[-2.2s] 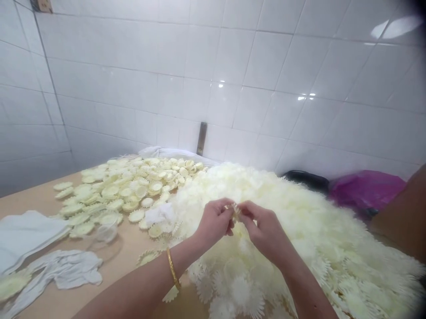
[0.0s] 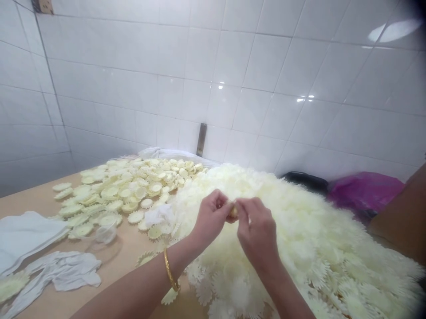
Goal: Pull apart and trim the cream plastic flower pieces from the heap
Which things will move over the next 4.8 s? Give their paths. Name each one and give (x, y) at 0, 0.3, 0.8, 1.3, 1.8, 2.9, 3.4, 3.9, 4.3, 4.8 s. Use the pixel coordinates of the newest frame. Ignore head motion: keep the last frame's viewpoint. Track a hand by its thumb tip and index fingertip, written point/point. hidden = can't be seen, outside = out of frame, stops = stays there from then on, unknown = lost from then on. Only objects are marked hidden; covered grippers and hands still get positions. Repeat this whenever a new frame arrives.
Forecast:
left hand: (238, 205)/(230, 208) (235, 202)/(228, 203) (233, 193)/(235, 204) (240, 210)/(236, 218) (235, 202)/(236, 220) (239, 202)/(242, 221) (238, 203)/(245, 213) (235, 197)/(241, 201) (241, 203)/(243, 210) (237, 204)/(236, 208)
right hand: (240, 207)/(233, 207) (239, 203)/(237, 214) (243, 212)/(235, 212) (254, 203)/(249, 206) (241, 213)/(235, 217) (244, 215)/(241, 224) (241, 219)/(236, 229) (240, 223)/(234, 227) (248, 209)/(247, 218) (246, 212)/(240, 208)

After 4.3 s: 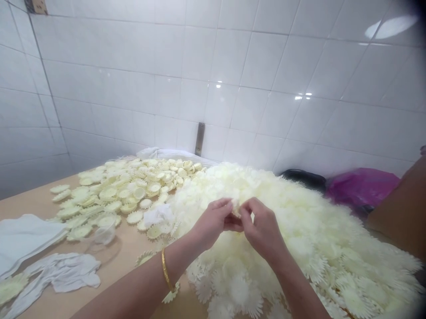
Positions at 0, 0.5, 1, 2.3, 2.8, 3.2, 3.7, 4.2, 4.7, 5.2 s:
stack of cream plastic flower pieces: (236, 209) (233, 206) (241, 206) (239, 212) (239, 215) (237, 209) (232, 212) (228, 204) (221, 204) (250, 192)
left hand: (238, 202)/(240, 209) (235, 203)/(234, 207) (237, 206)/(236, 209) (239, 206)/(243, 213) (239, 206)/(241, 214) (235, 202)/(235, 210) (233, 202)/(235, 204) (228, 202)/(230, 211) (226, 207)/(221, 206) (235, 195)/(235, 201)
right hand: (245, 207)/(245, 217) (243, 211)/(237, 207) (247, 203)/(249, 202) (243, 211)/(241, 213) (244, 210)/(242, 220) (245, 204)/(244, 213) (234, 207)/(237, 223) (234, 207)/(229, 214) (233, 210)/(223, 210) (252, 189)/(249, 197)

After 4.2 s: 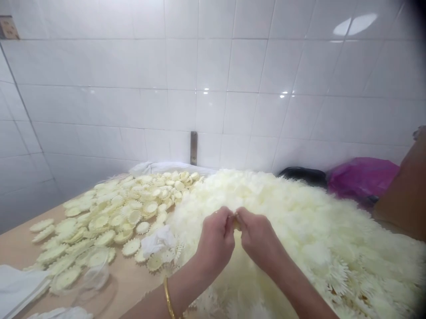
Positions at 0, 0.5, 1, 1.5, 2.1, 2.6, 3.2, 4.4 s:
stack of cream plastic flower pieces: (236, 221) (227, 220) (257, 204) (262, 203) (262, 201) (232, 211) (247, 220) (229, 230)
left hand: (235, 219)/(238, 229) (233, 223)/(228, 223) (242, 212)/(243, 218) (259, 237)/(265, 236) (257, 254)/(284, 248) (232, 206)/(245, 214) (240, 214)/(244, 243) (236, 214)/(239, 221)
right hand: (242, 222)/(238, 231) (241, 226)/(231, 226) (259, 201)/(256, 209) (263, 199)/(260, 207) (263, 201)/(259, 207) (241, 222)/(233, 218) (250, 204)/(255, 225) (251, 212)/(253, 216)

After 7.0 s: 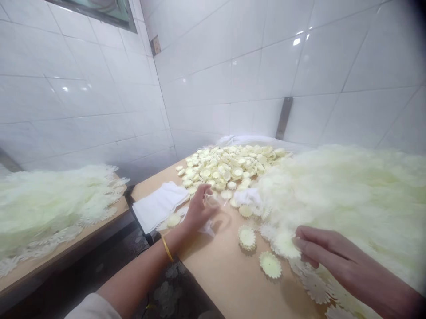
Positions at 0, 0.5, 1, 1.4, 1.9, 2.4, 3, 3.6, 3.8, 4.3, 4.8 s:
stack of cream plastic flower pieces: (286, 243) (278, 246) (282, 243) (280, 240) (282, 237) (280, 233) (276, 243) (282, 264) (286, 274) (295, 290) (294, 283)
clear plastic bowl: (214, 200) (246, 205) (259, 218) (261, 216) hidden hidden (259, 228) (221, 216) (244, 223) stops
small white cloth wad: (216, 200) (246, 207) hidden hidden hidden (273, 259) (259, 277) (259, 277) (259, 277) (261, 277) (295, 286)
left hand: (218, 205)/(213, 188) (251, 221)/(259, 202) (271, 225)/(294, 227) (267, 219)/(297, 230) (273, 222)/(304, 235) (268, 224)/(305, 241) (270, 220)/(301, 225) (226, 208)/(215, 188) (229, 219)/(215, 189) (260, 290)/(266, 267) (287, 288)/(295, 286)
right hand: (295, 243)/(319, 258) (289, 249)/(309, 264) (295, 247)/(304, 263) (295, 242)/(303, 260) (288, 240)/(297, 255) (288, 247)/(297, 259) (286, 248)/(300, 261) (295, 268)/(311, 282) (300, 275)/(315, 286) (311, 288)/(323, 297) (301, 284)/(309, 295)

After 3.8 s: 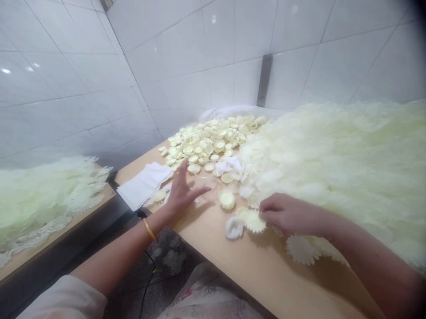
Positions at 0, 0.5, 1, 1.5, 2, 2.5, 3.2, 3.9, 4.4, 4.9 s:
stack of cream plastic flower pieces: (254, 221) (261, 230) (260, 225) (259, 220) (261, 218) (257, 220) (256, 202) (257, 221) (249, 238) (250, 244)
clear plastic bowl: (205, 188) (205, 188) (205, 188) (205, 188) (205, 188) (205, 188) (205, 188) (205, 188) (205, 188) (198, 183)
small white cloth wad: (234, 228) (235, 227) (260, 227) (254, 212) (254, 213) (254, 214) (238, 205) (235, 207) (233, 210) (232, 163)
left hand: (207, 187)/(193, 161) (234, 236)/(239, 219) (252, 229)/(259, 227) (245, 217)/(253, 216) (239, 223)/(238, 227) (244, 219)/(255, 219) (228, 208)/(237, 209) (230, 207)/(234, 209) (228, 208)/(232, 212) (226, 175)/(235, 184)
right hand: (266, 219)/(275, 224) (274, 226)/(281, 231) (266, 225)/(271, 231) (267, 218)/(280, 225) (272, 216)/(282, 222) (268, 218)/(276, 224) (262, 200)/(275, 208) (263, 215)/(274, 224) (257, 228)/(260, 238) (258, 233)/(254, 241)

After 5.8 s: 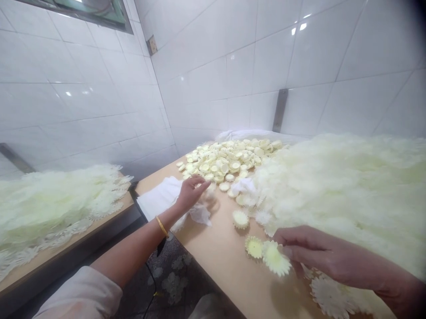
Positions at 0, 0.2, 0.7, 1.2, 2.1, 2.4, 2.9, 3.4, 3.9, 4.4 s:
stack of cream plastic flower pieces: (276, 258) (288, 248) (297, 239) (315, 195) (341, 184) (344, 184) (347, 174) (342, 173) (344, 176) (357, 182)
left hand: (210, 182)/(209, 187) (226, 197)/(224, 194) (261, 242)/(266, 232) (305, 187)/(302, 193) (342, 170)/(332, 192) (342, 171)/(350, 195) (358, 181)/(350, 179) (332, 161)/(356, 178) (339, 166)/(358, 180) (357, 176)/(361, 176)
right hand: (278, 247)/(290, 264) (291, 240)/(312, 259) (299, 233)/(317, 253) (321, 192)/(325, 206) (339, 181)/(341, 182) (343, 187)/(349, 191) (359, 173)/(364, 182) (351, 178)/(355, 182) (362, 172)/(359, 186) (369, 167)/(373, 187)

